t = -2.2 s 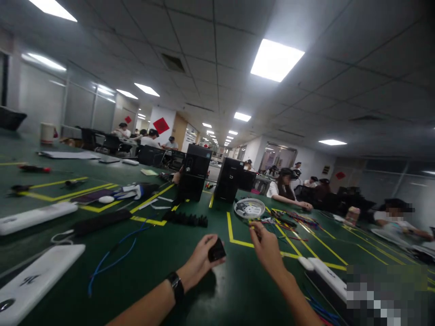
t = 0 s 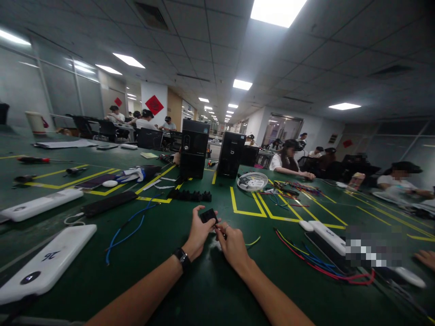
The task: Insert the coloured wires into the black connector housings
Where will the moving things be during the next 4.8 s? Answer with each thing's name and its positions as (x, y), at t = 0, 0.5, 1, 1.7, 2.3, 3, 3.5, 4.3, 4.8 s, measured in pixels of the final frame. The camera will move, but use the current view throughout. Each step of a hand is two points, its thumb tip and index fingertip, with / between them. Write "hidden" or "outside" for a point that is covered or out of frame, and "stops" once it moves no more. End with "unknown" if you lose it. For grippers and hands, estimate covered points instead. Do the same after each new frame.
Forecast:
black connector housing: (208, 216) (207, 217) (203, 220) (205, 216) (206, 217) (205, 213) (214, 228) (224, 202) (226, 200)
black connector housing: (186, 196) (186, 196) (186, 196) (186, 196) (186, 196) (186, 196) (186, 196) (189, 195) (205, 198)
black connector housing: (196, 197) (196, 197) (196, 197) (196, 197) (196, 197) (196, 197) (196, 197) (197, 196) (213, 199)
black connector housing: (207, 197) (207, 197) (207, 197) (207, 197) (207, 197) (207, 197) (207, 197) (207, 196) (219, 200)
yellow-green wire: (246, 245) (240, 247) (238, 248) (236, 247) (237, 247) (234, 244) (248, 234) hidden hidden
left hand: (217, 218)/(205, 206) (208, 203)/(211, 204) (204, 209)/(201, 206) (206, 207)/(204, 198) (205, 206)/(203, 199) (204, 203)/(200, 194) (207, 207)/(215, 213) (190, 190)/(189, 186) unknown
right hand: (218, 230)/(214, 227) (215, 229)/(211, 235) (213, 230)/(208, 240) (215, 229)/(209, 240) (212, 230)/(209, 242) (214, 231)/(211, 244) (213, 236)/(216, 219) (224, 200)/(223, 196) (226, 196)/(226, 187)

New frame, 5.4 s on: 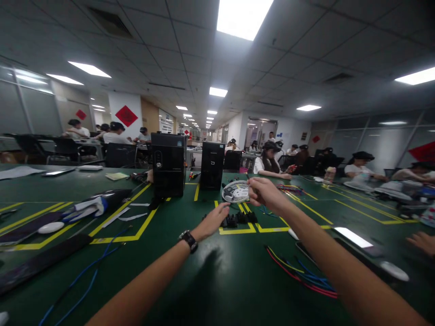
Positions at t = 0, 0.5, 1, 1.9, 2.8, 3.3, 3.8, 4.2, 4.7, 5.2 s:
black connector housing: hidden (210, 225) (210, 225) (208, 237) (183, 238) (178, 234) (178, 235) (179, 238) (180, 241) (174, 244)
yellow-green wire: (246, 188) hidden hidden (113, 276) stops
red wire: hidden hidden (302, 280) (309, 281) (219, 252) (214, 257) (210, 258) (213, 256) (213, 258) (213, 268)
left hand: (229, 209)/(231, 205) (124, 258)/(121, 259) (155, 241)/(148, 230) (211, 243)/(208, 230) (195, 245)/(184, 226) (174, 227)/(177, 220) (174, 225)/(173, 220) (176, 227)/(177, 221) (179, 230)/(182, 224) (181, 232)/(178, 231)
right hand: (247, 182)/(246, 187) (195, 222)/(191, 223) (299, 245)/(292, 240) (293, 266)/(293, 267) (212, 239)/(209, 238) (207, 246)/(203, 250) (203, 253)/(199, 250) (205, 251)/(202, 246) (205, 251)/(202, 248) (198, 260)/(195, 259)

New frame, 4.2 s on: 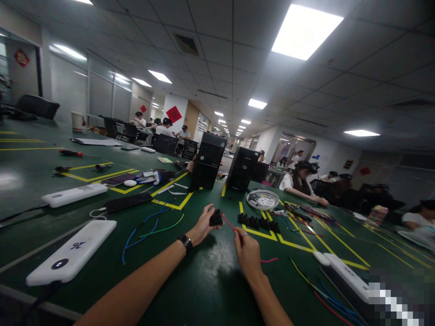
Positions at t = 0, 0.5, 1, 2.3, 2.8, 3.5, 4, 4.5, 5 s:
black connector housing: (215, 217) (216, 220) (213, 219) (222, 223) (220, 226) (220, 227) (220, 222) (227, 229) (225, 226)
red wire: (243, 239) (242, 241) (241, 249) (239, 263) (249, 259) (238, 268) (242, 264) (252, 253) (256, 243)
left hand: (215, 208)/(214, 205) (216, 210)/(217, 208) (220, 212)/(215, 212) (224, 212)/(222, 207) (220, 211)/(223, 210) (222, 209)/(226, 212) (223, 209)/(227, 207) (239, 230)/(237, 230) (246, 250)/(244, 249)
right hand: (237, 233)/(233, 229) (235, 234)/(232, 231) (229, 239)/(225, 238) (223, 235)/(222, 241) (231, 231)/(227, 241) (220, 240)/(216, 246) (226, 237)/(222, 245) (230, 237)/(226, 242) (233, 237)/(228, 242)

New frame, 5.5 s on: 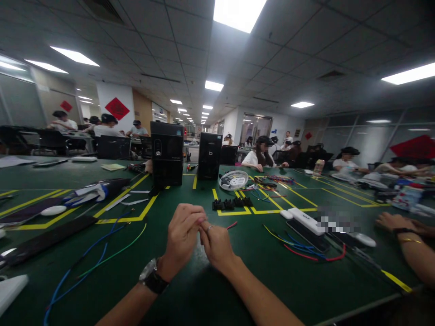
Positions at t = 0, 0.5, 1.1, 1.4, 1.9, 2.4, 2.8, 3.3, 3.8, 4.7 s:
black connector housing: (186, 220) (183, 218) (185, 221) (188, 221) (182, 219) (161, 207) (179, 221) (171, 214) (148, 205) (144, 205)
red wire: (228, 227) (215, 245) (215, 247) (213, 253) (209, 252) (210, 254) (221, 249) (208, 253) (191, 254) (159, 256)
left hand: (201, 219)/(207, 221) (179, 201)/(183, 207) (182, 208)/(183, 204) (184, 209)/(185, 205) (182, 207)/(184, 201) (160, 197)/(161, 192) (180, 203)/(183, 208) (172, 217)/(177, 209) (148, 210)/(153, 201) (222, 213)/(220, 205)
right hand: (202, 229)/(198, 233) (196, 231)/(192, 237) (197, 230)/(194, 236) (190, 235)/(188, 243) (193, 229)/(188, 239) (189, 241)/(186, 250) (196, 235)/(196, 239) (187, 248)/(183, 252) (129, 237)/(127, 224) (269, 232)/(270, 231)

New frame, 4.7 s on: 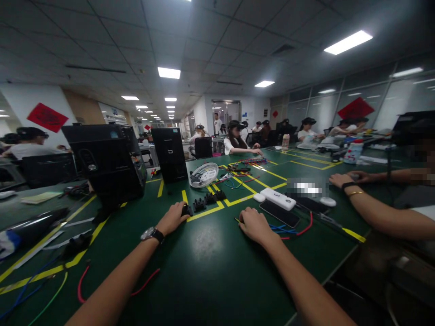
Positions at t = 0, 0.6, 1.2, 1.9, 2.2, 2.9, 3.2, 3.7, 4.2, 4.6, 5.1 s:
black connector housing: (187, 210) (175, 224) (175, 224) (175, 224) (175, 224) (159, 230) (151, 240) (155, 239) (154, 239) (143, 240) (141, 239)
red wire: (102, 306) (105, 299) (72, 282) outside stops
red wire: (298, 235) (289, 236) (291, 236) (234, 214) (228, 213) (218, 210) (198, 236) (197, 244) (197, 244) (193, 253) (192, 257)
left hand: (189, 218)/(188, 209) (155, 272)/(163, 260) outside/(88, 302) outside/(85, 300) (175, 236)/(169, 209) (173, 233)/(156, 225) (153, 235)/(148, 231) (151, 234)/(150, 228) (154, 233)/(153, 227) (149, 231)/(150, 229) (151, 233)/(148, 226)
right hand: (241, 223)/(242, 222) (275, 228)/(269, 229) (280, 234)/(277, 234) (206, 211)/(204, 213) (213, 207)/(211, 206) (206, 208)/(206, 209) (178, 232)/(176, 228) (179, 244)/(176, 238) (178, 246)/(176, 241) (172, 255)/(168, 251) (169, 259)/(165, 256)

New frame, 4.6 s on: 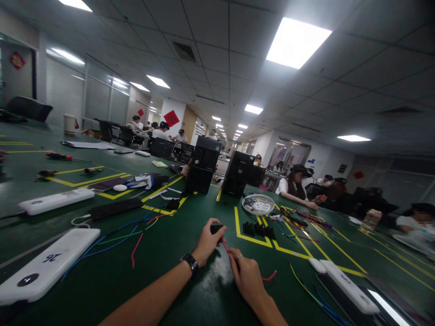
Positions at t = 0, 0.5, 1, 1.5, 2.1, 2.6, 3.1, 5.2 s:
black connector housing: (217, 230) (218, 229) (217, 225) (212, 227) (214, 232) (217, 233) (217, 232) (192, 209)
red wire: (243, 268) (243, 271) (237, 267) (230, 262) (239, 271) (247, 266) (240, 268) (195, 259)
left hand: (225, 226)/(221, 225) (228, 229)/(223, 222) (226, 225)/(222, 219) (210, 215)/(216, 218) (212, 219)/(214, 216) (213, 220)/(215, 217) (212, 219)/(212, 216) (223, 221)/(224, 210)
right hand: (232, 257)/(227, 251) (230, 258)/(225, 253) (229, 256)/(224, 254) (220, 244)/(218, 250) (224, 248)/(220, 253) (230, 246)/(225, 254) (229, 248)/(225, 256) (280, 279)/(270, 269)

